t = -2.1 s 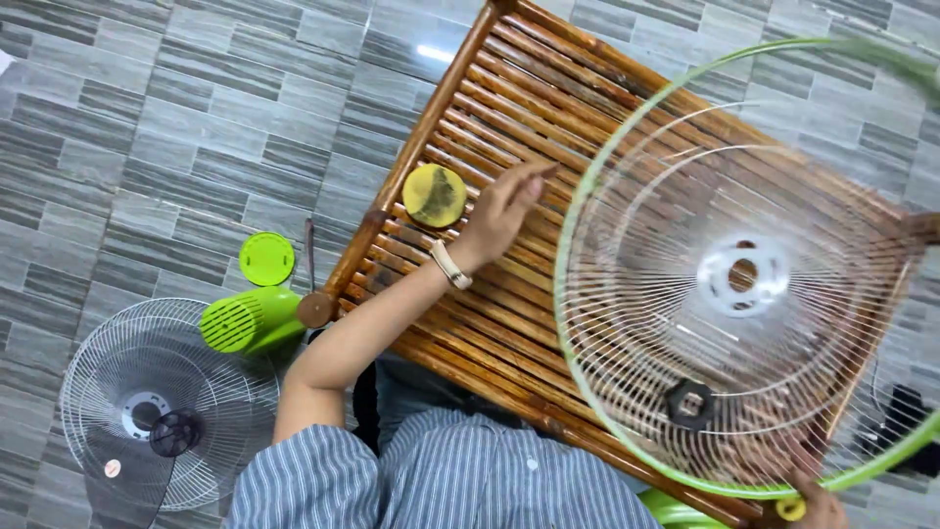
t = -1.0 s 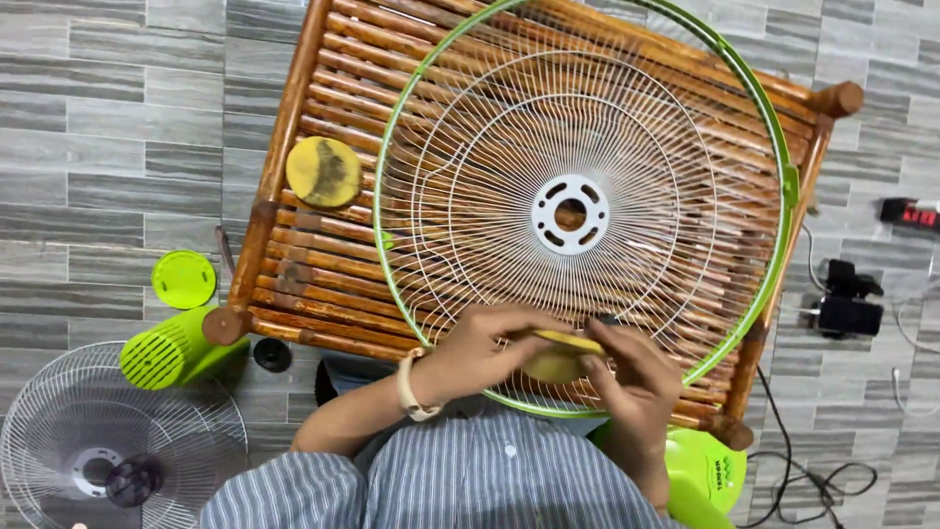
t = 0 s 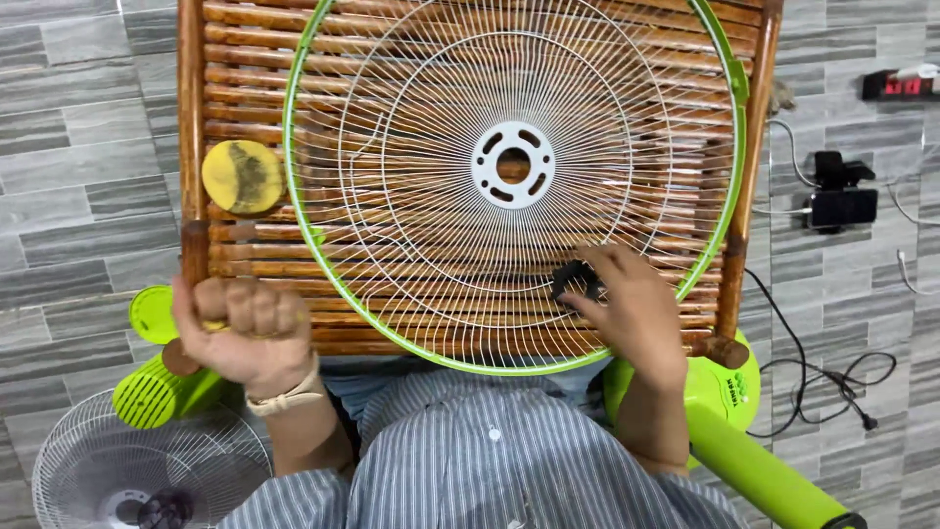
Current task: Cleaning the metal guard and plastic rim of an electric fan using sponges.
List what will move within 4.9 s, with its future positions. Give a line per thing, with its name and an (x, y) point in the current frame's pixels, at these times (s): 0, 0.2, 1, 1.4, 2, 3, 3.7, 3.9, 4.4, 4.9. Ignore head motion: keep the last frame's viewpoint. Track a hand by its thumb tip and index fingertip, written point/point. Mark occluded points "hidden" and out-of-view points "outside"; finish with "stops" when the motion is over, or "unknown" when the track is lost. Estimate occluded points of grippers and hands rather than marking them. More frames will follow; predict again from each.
thin round yellow sponge: (216, 323) (192, 334) (495, 280) (517, 325) (490, 319) (473, 332) (487, 332) (484, 340) (471, 343) (469, 343)
black plastic lock nut: (577, 284) (570, 283) (557, 311) (561, 321) (520, 335) (517, 325) (522, 329) (527, 329) (515, 341) (508, 346)
left hand: (172, 284)/(211, 324) (143, 302)/(190, 340) (470, 304)/(485, 273) (493, 358)/(519, 361) (493, 328)/(504, 299) (488, 323)/(491, 304) (487, 324)/(484, 322) (486, 327)/(489, 323) (479, 343)/(483, 304) (482, 341)/(475, 325)
right hand: (562, 298)/(579, 255) (565, 305)/(575, 252) (586, 313)/(552, 291) (569, 330)/(552, 314) (520, 350)/(507, 343) (522, 336)/(516, 339) (529, 339)/(511, 333) (543, 336)/(517, 334) (527, 343)/(513, 348) (509, 347)/(499, 352)

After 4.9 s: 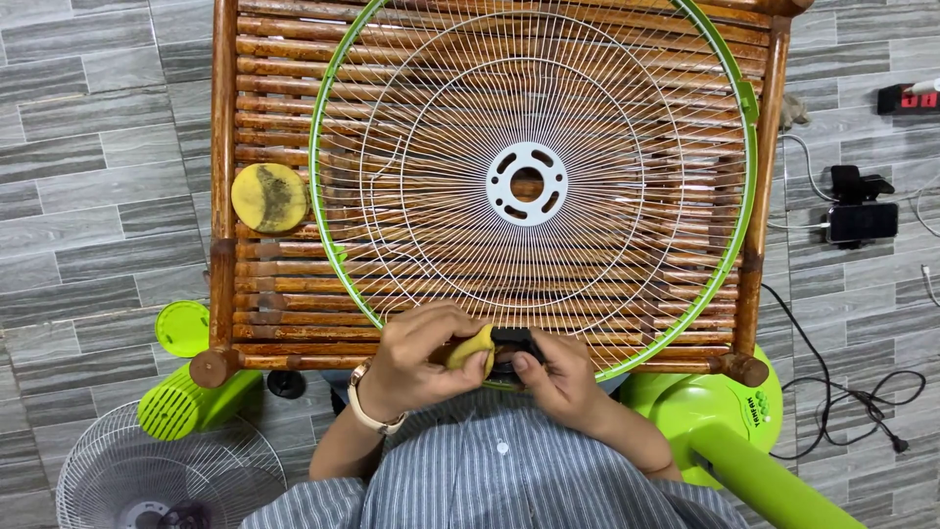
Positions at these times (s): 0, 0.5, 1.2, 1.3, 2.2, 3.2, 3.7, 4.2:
thin round yellow sponge: (473, 350) (480, 341) (471, 361) (475, 349) (468, 356) (481, 343) (495, 336) (494, 347)
left hand: (486, 348)/(479, 332) (479, 340)/(481, 333) (478, 353)/(481, 340) (482, 344)/(481, 326) (471, 333)/(477, 328) (466, 342)/(486, 327) (490, 342)/(494, 328) (500, 348)/(494, 341)
right hand: (514, 354)/(504, 359) (513, 353)/(504, 358) (529, 355)/(516, 359) (525, 354)/(525, 343) (525, 343)/(519, 348) (505, 353)/(507, 359) (516, 352)/(517, 348) (516, 357)/(515, 351)

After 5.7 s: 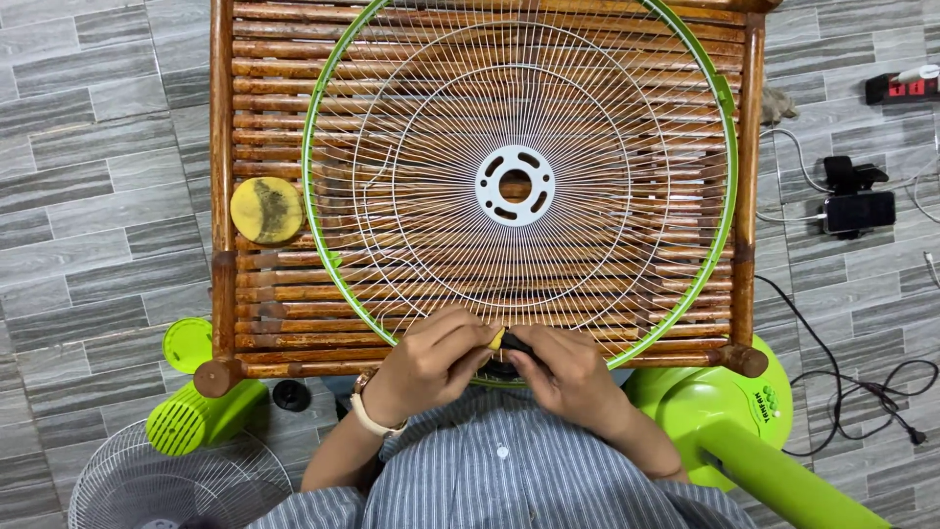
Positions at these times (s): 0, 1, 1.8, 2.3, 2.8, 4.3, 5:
thin round yellow sponge: (496, 341) (507, 336) (531, 345) (164, 329) (230, 326) (481, 276) (616, 271)
black plastic lock nut: (513, 351) (545, 341) (550, 359) (188, 326) (254, 321) (518, 276) (650, 287)
left hand: (490, 344)/(494, 341) (515, 343)/(511, 311) (533, 352)/(521, 357) (143, 319)/(158, 337) (221, 309)/(217, 324) (498, 273)/(486, 242) (610, 286)/(613, 240)
right hand: (514, 351)/(509, 333) (551, 346)/(542, 329) (547, 369)/(538, 343) (799, 321)/(795, 313) (800, 359)/(767, 319) (673, 327)/(675, 282) (677, 304)/(674, 283)

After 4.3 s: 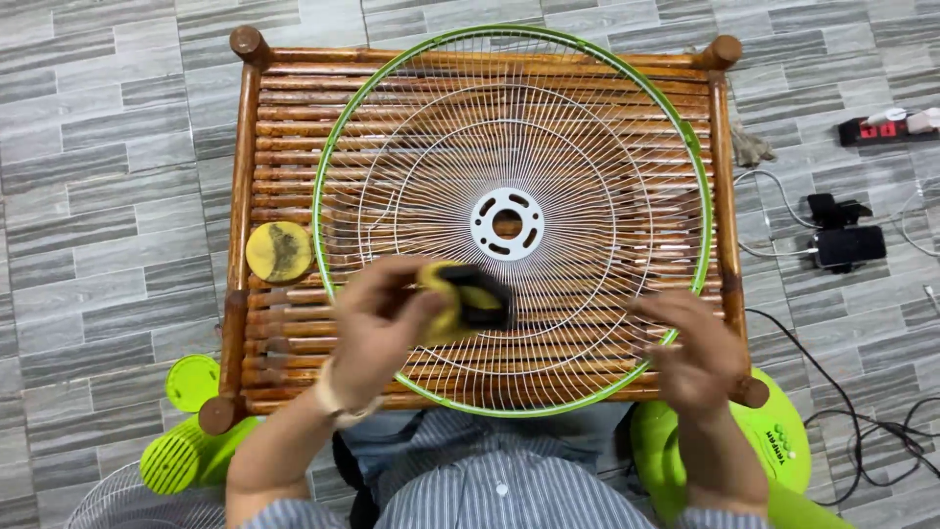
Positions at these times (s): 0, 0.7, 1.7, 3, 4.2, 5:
thin round yellow sponge: (444, 301) (555, 286) (520, 282) (545, 299) (533, 277) (517, 274)
black plastic lock nut: (479, 300) (599, 305) (579, 314) (588, 315) (575, 294) (562, 288)
left hand: (459, 297)/(449, 270) (550, 300)/(551, 258) (509, 271)/(505, 292) (551, 314)/(562, 273) (541, 281)/(552, 264) (514, 258)/(522, 267)
right hand: (634, 348)/(635, 305) (623, 319)/(622, 301) (616, 310)/(591, 294) (569, 328)/(576, 303) (573, 304)/(576, 284) (566, 303)/(567, 281)

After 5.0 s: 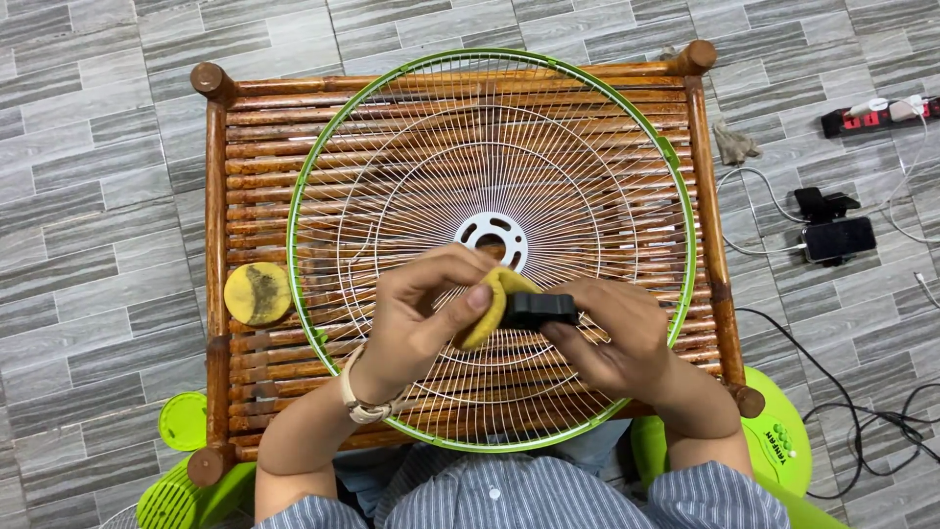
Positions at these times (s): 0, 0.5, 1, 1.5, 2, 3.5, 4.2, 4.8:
thin round yellow sponge: (489, 304) (533, 315) (501, 313) (544, 281) (564, 285) (491, 331) (628, 345) (588, 319)
black plastic lock nut: (539, 310) (564, 323) (549, 322) (530, 316) (511, 323) (496, 297) (512, 333) (528, 349)
left hand: (484, 289)/(495, 295) (529, 332)/(539, 295) (504, 322)/(507, 304) (517, 304)/(539, 256) (503, 322)/(531, 256) (460, 276)/(536, 243) (473, 283)/(575, 306) (489, 321)/(567, 310)
right hand: (544, 326)/(544, 303) (555, 333)/(546, 321) (547, 338)/(549, 314) (563, 341)/(540, 323) (575, 280)/(588, 245) (491, 347)/(486, 337) (626, 357)/(633, 324) (575, 317)/(590, 312)

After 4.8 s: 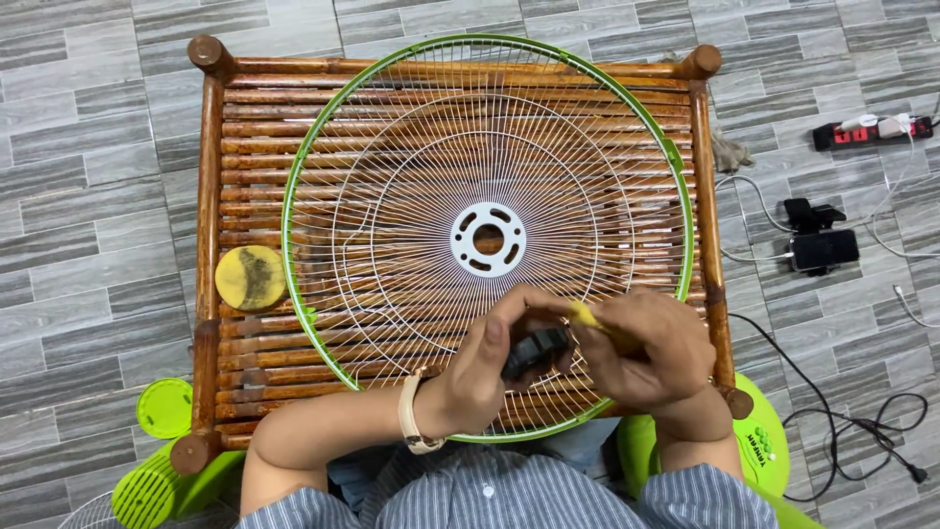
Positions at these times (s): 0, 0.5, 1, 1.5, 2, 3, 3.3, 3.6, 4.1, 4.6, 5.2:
thin round yellow sponge: (595, 322) (572, 342) (585, 350) (554, 318) (504, 326) (583, 393) (643, 308) (608, 308) (526, 322) (577, 336) (552, 340)
black plastic lock nut: (536, 351) (533, 344) (519, 333) (520, 322) (513, 331) (489, 300) (483, 292) (497, 294) (484, 303) (528, 318) (501, 346)
left hand: (499, 322)/(574, 312) (502, 295)/(570, 301) (506, 293)/(560, 280) (510, 288)/(568, 280) (516, 357)/(545, 305) (555, 409)/(582, 385) (445, 235)/(515, 232) (457, 248)/(497, 257) (439, 279)/(459, 271) (517, 315)/(539, 251) (500, 340)/(513, 307)
right hand: (582, 320)/(598, 315) (579, 348)/(581, 350) (599, 354)/(594, 356) (560, 335)/(539, 330) (534, 342)/(528, 332) (581, 360)/(548, 328) (673, 292)/(648, 266) (612, 305)/(625, 265) (527, 346)/(536, 321) (583, 336)/(596, 339) (543, 359)/(537, 314)

